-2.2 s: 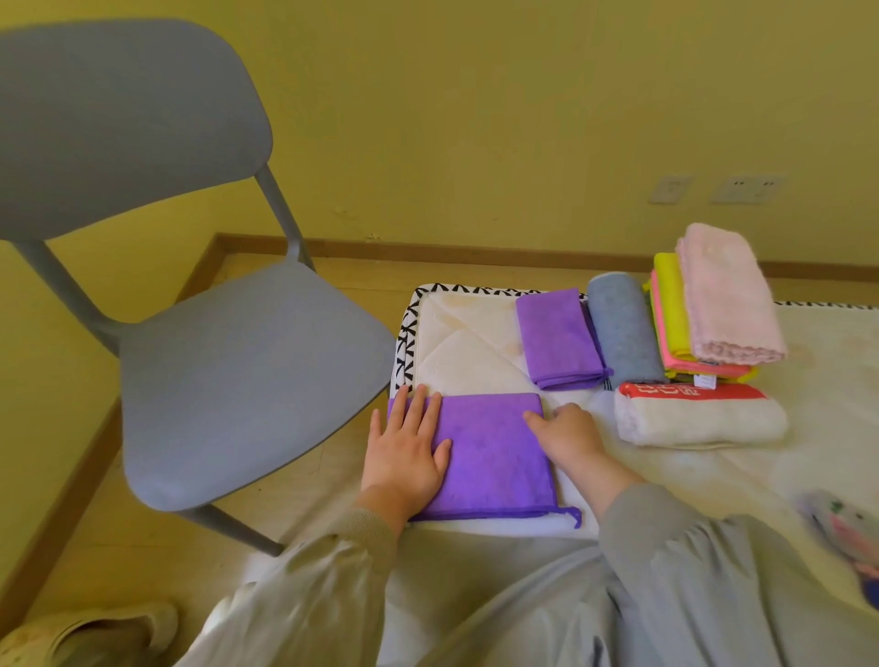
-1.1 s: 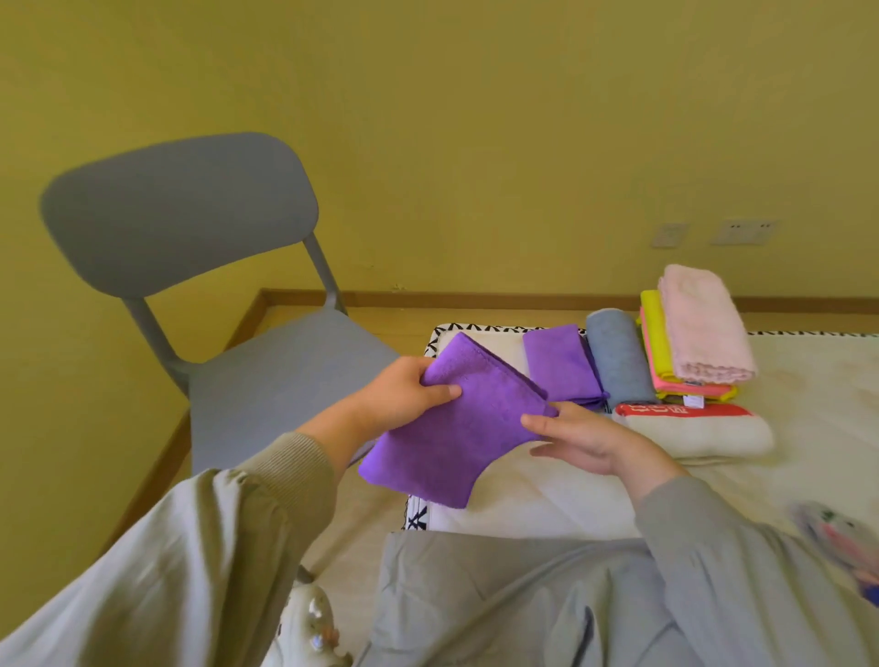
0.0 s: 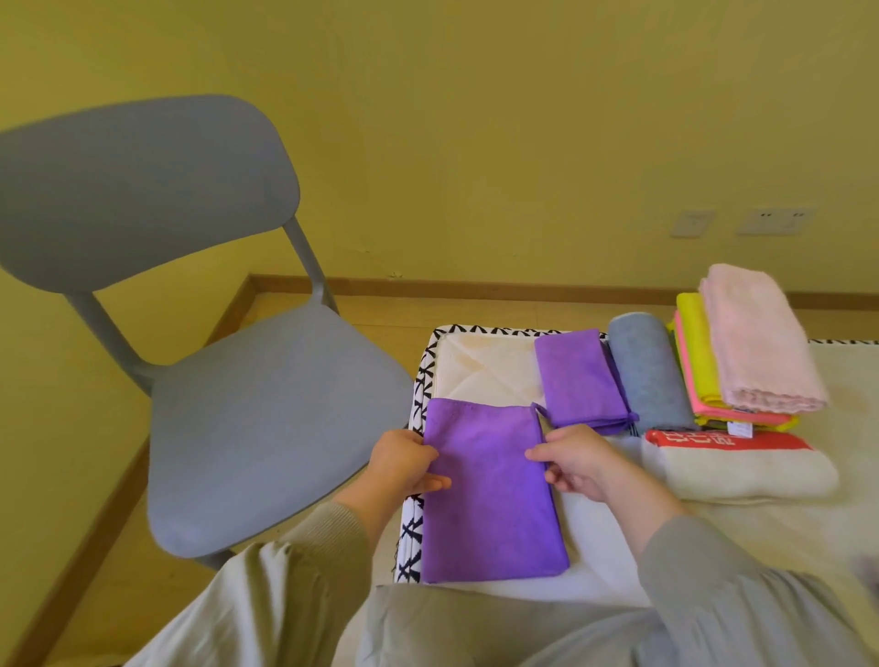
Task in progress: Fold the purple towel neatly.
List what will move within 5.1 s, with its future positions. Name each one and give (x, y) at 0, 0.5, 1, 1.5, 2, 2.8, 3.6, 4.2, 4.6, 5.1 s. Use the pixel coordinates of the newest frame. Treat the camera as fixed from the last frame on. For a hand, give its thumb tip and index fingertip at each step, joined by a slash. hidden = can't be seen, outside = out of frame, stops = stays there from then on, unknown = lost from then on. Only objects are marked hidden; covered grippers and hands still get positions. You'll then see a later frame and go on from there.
purple towel: (489, 488) (485, 456) (487, 456) (489, 474) (489, 485) (487, 491) (484, 498) (482, 479) stops
left hand: (429, 455)/(431, 452) (428, 439)/(437, 434) (449, 422)/(449, 398) (431, 447)/(447, 438) (442, 477)/(428, 471) (467, 543)/(458, 519) (442, 535)/(441, 547) (448, 524)/(442, 529) (468, 482)/(464, 481) (481, 496)/(471, 439)
right hand: (528, 461)/(535, 449) (530, 446)/(525, 436) (520, 438)/(521, 420) (539, 451)/(526, 429) (533, 463)/(530, 463) (524, 486)/(537, 499) (530, 519)/(541, 524) (528, 485)/(526, 476) (533, 488)/(542, 482) (494, 484)/(500, 435)

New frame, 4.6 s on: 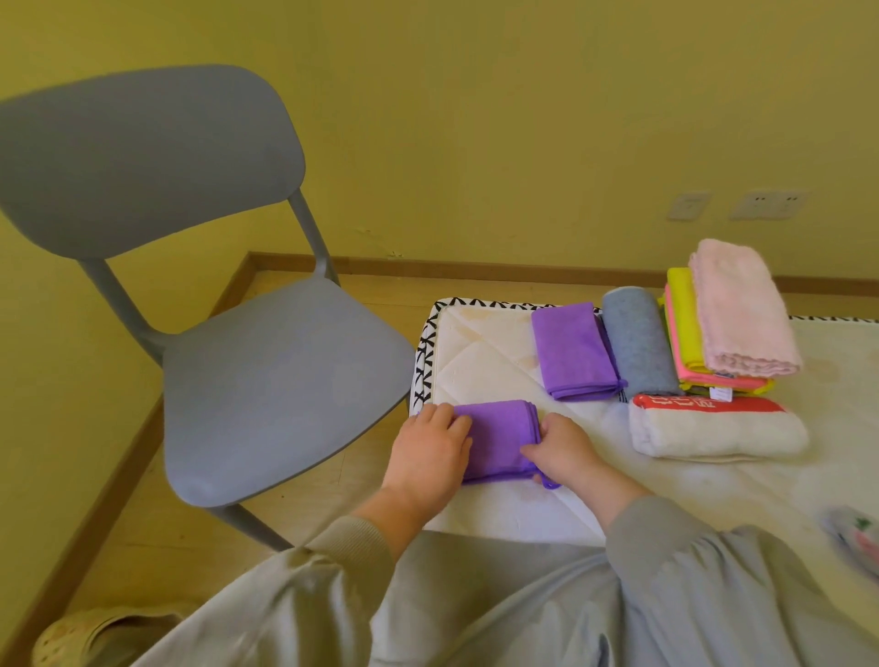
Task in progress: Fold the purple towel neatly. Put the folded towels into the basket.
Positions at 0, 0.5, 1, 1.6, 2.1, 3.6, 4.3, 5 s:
purple towel: (483, 441) (481, 440) (488, 439) (566, 327) (562, 326) (582, 331) (582, 331) hidden
left hand: (467, 440)/(462, 441) (478, 454)/(469, 403) (478, 452)/(458, 392) (488, 388)/(475, 344) (499, 399)/(495, 361) (502, 401)/(492, 363) (345, 334)/(307, 203) outside
right hand: (527, 449)/(536, 442) (491, 444)/(497, 401) (501, 429)/(504, 427) (579, 325)/(574, 316) (568, 382)/(564, 355) (533, 338)/(548, 304) (415, 262)/(451, 145) outside

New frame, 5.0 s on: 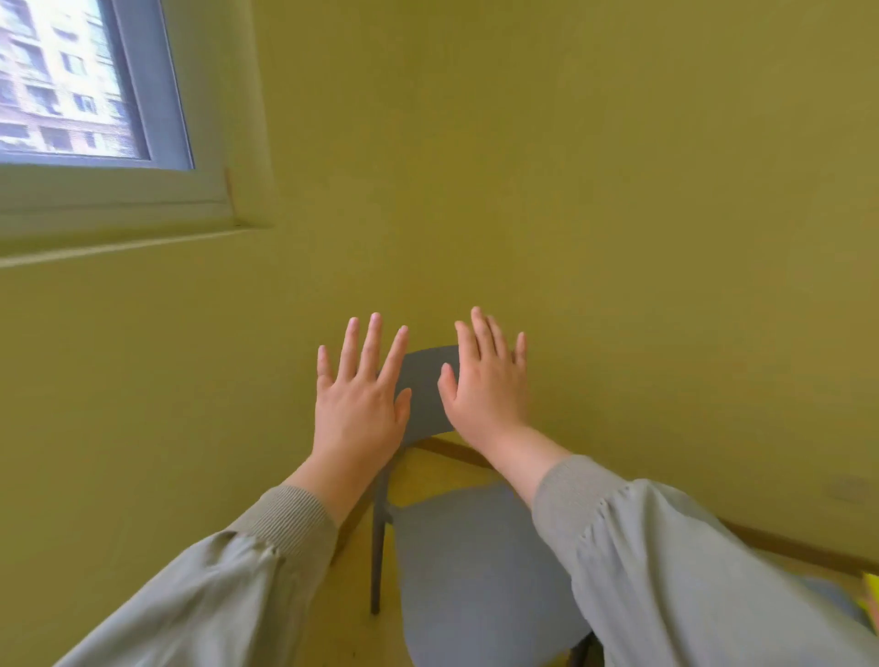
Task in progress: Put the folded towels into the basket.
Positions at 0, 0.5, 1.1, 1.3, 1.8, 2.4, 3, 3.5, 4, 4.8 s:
left hand: (405, 388)/(395, 331) (179, 143)/(162, 76) unknown
right hand: (446, 364)/(461, 323) (249, 115)/(273, 122) outside unknown

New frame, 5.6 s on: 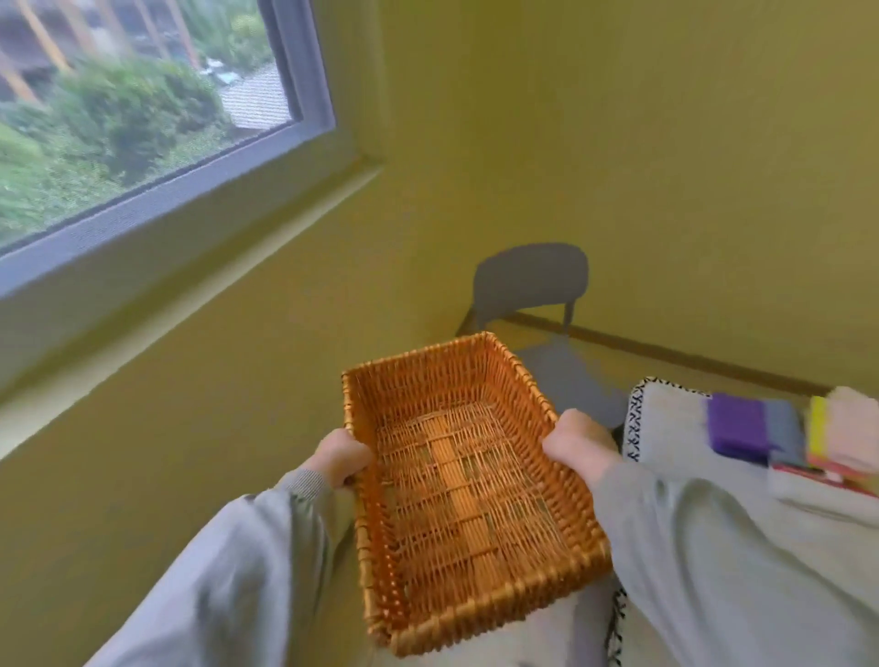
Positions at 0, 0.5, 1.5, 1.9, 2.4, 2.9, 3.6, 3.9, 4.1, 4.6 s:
purple towel: (739, 424) (739, 424) (739, 424) (739, 424) (739, 424) (739, 424) (745, 419) (738, 410) (727, 392) (659, 357)
purple towel: hidden hidden hidden hidden hidden hidden (737, 451) (729, 441) (720, 425) (662, 394)
wicker basket: (467, 488) (586, 378) (593, 366) (588, 367) (575, 356) (588, 377) stops
left hand: (363, 460)/(367, 458) (520, 329)/(520, 332) (568, 325)/(556, 310) (566, 328)/(554, 306) (620, 350)/(610, 339) (689, 400)/(693, 381) (739, 429)/(734, 427) (729, 410)/(728, 412) (716, 393)/(716, 394) (649, 368)/(648, 364)
right hand: (555, 434)/(556, 444) (666, 371)/(661, 381) (623, 393)/(621, 396) (619, 379)/(621, 398) (645, 371)/(639, 386) (739, 415)/(731, 420) (750, 438)/(747, 428) (741, 419)/(741, 422) (735, 394)/(725, 405) (667, 357)/(658, 357)

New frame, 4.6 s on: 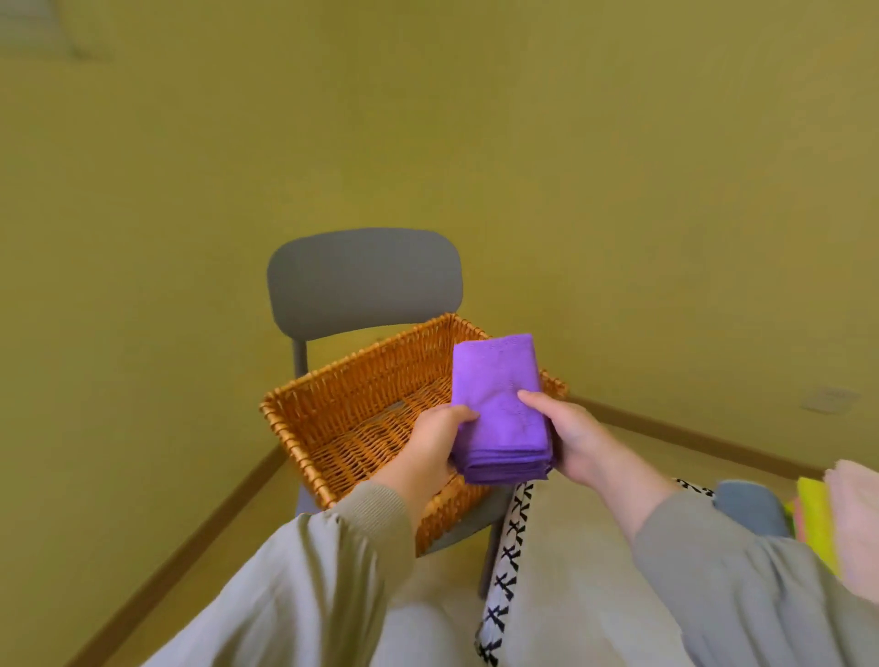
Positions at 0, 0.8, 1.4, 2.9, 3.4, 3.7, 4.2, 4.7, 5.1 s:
purple towel: (499, 399) (384, 425) (323, 437) (368, 481) stops
purple towel: (505, 470) (396, 484) (351, 483) hidden hidden hidden hidden hidden hidden
wicker basket: (398, 426) (412, 431) (413, 429) (420, 431) (391, 430) stops
left hand: (480, 420)/(482, 412) (273, 433)/(259, 419) (273, 413)/(258, 407) (273, 420)/(263, 411) (304, 416)/(295, 381) (392, 394)/(388, 357) (597, 428)/(588, 391) (717, 499)/(719, 477) (794, 545)/(776, 527)
right hand: (513, 399)/(502, 400) (403, 429)/(395, 425) (351, 435)/(336, 431) (340, 469)/(339, 450) (358, 456)/(367, 455) (445, 397)/(449, 397) (659, 432)/(661, 413) (873, 520)/(868, 490) (825, 553)/(851, 574)

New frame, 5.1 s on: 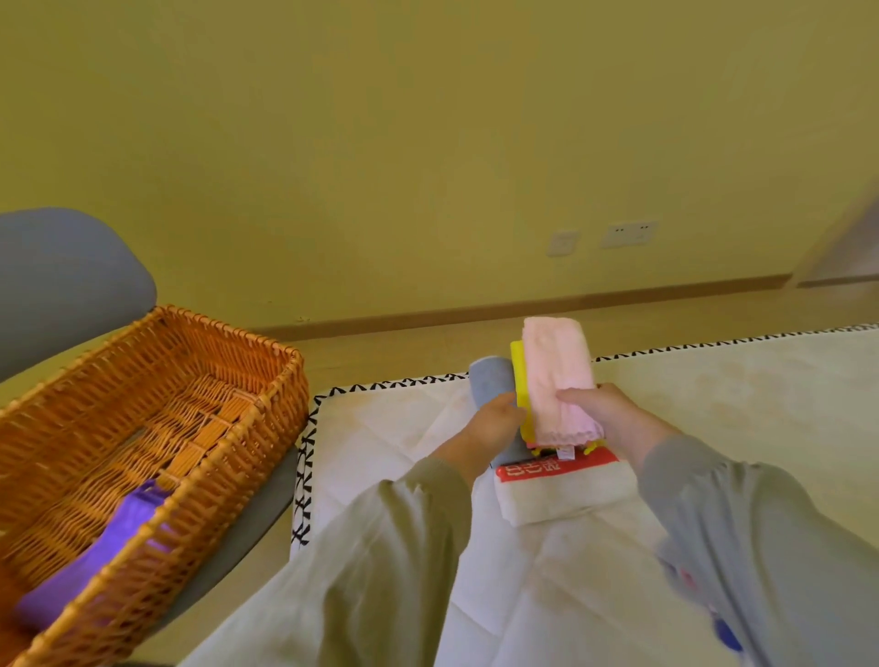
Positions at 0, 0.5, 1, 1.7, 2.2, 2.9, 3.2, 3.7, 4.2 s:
stack of pink, yellow and coral towels: (555, 384) (549, 386) (540, 354) (476, 370) (484, 396) (490, 401) (477, 372) (263, 355) outside
yellow-topped stack of folded towels: (566, 448) (566, 448) (566, 448) (566, 448) (576, 389) (577, 388) (600, 330) (217, 305) outside
left hand: (521, 410)/(515, 395) (540, 403)/(528, 401) (540, 380)/(542, 378) (479, 369)/(487, 376) (485, 387)/(491, 397) (489, 392)/(489, 401) (479, 366)/(478, 373) (203, 366)/(222, 367) outside
right hand: (550, 399)/(573, 402) (549, 392)/(561, 397) (549, 335)/(546, 359) (538, 337)/(539, 350) (550, 385)/(565, 406) (545, 395)/(567, 399) (551, 338)/(577, 334) (331, 300)/(361, 284) (62, 411)/(125, 419)

